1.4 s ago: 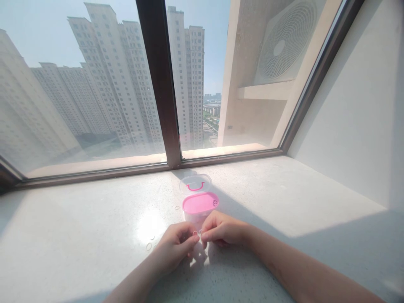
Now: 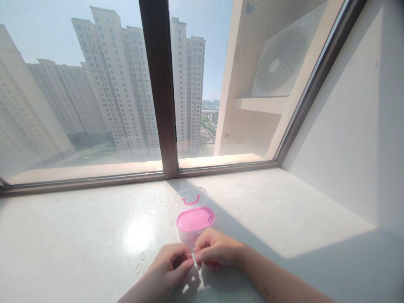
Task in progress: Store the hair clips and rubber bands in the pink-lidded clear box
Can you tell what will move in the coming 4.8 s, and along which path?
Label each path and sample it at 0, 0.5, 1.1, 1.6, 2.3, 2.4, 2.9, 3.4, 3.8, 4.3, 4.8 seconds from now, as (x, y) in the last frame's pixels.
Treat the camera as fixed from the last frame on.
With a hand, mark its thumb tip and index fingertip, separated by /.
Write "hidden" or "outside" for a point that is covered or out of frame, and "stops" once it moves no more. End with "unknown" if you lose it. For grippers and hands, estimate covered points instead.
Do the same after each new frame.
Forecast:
small rubber band: (193, 256) (192, 254) (190, 249) (189, 246) (187, 248) (188, 248) (189, 251) (188, 252) (189, 252) (189, 248) (188, 249)
left hand: (196, 258)/(190, 272) (195, 255)/(189, 267) (193, 249)/(188, 262) (190, 249)/(188, 256) (188, 251)/(189, 259) (188, 250)/(190, 260) (188, 255)/(189, 266) (189, 255)/(188, 267) (189, 254)/(191, 265) (187, 245)/(190, 254) (187, 249)/(194, 251)
right hand: (198, 263)/(198, 268) (196, 265)/(197, 270) (193, 256)/(197, 264) (192, 252)/(196, 261) (193, 252)/(192, 264) (193, 253)/(193, 265) (192, 253)/(194, 265) (192, 255)/(195, 266) (191, 254)/(196, 266) (191, 258)/(190, 249) (193, 254)/(187, 251)

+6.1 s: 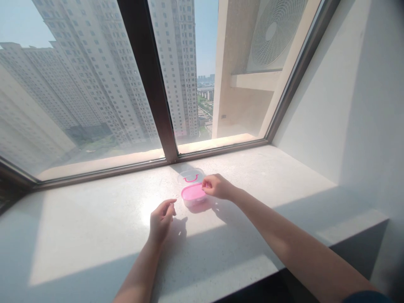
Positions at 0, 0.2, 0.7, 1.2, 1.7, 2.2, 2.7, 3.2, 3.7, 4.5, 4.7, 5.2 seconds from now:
left hand: (173, 206)/(176, 202) (166, 203)/(169, 201) (164, 202)/(166, 200) (155, 201)/(156, 201) (160, 218)/(161, 218) (159, 217)/(160, 219) (164, 207)/(166, 205) (158, 199)/(159, 199) (165, 201)/(165, 202) (182, 206)/(180, 213) (181, 207)/(181, 212) (173, 213)/(177, 214)
right hand: (206, 190)/(205, 192) (207, 187)/(206, 189) (206, 187)/(207, 190) (195, 196)/(196, 197) (166, 232)/(169, 233) (166, 228)/(166, 226) (177, 225)/(174, 228) (184, 217)/(179, 220) (182, 215)/(177, 215) (210, 187)/(210, 189) (209, 186)/(210, 188) (207, 186)/(209, 188)

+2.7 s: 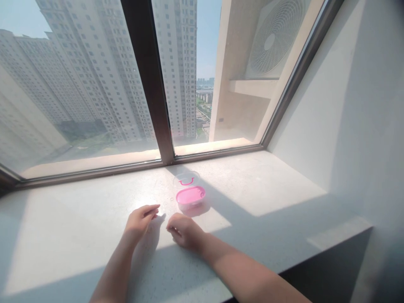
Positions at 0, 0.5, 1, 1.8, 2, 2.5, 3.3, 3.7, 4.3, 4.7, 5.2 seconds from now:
pink-lidded clear box: (191, 197) (191, 197) (191, 197) (191, 197) (190, 196) (190, 196) (181, 198) (181, 199) (177, 197) (181, 194) (179, 194)
left hand: (158, 210)/(160, 207) (153, 202)/(153, 202) (159, 203)/(159, 205) (177, 209)/(174, 216) (176, 211)/(175, 215) (166, 216)/(171, 218) (158, 209)/(160, 212) (167, 210)/(168, 214) (162, 210)/(163, 214) (167, 213)/(169, 215) (161, 212)/(162, 214)
right hand: (171, 229)/(168, 232) (179, 220)/(173, 224) (176, 218)/(171, 219) (206, 191)/(206, 193) (205, 190)/(206, 192) (203, 189)/(204, 191) (195, 192)/(195, 193) (197, 192)/(197, 193) (192, 194)/(193, 196) stops

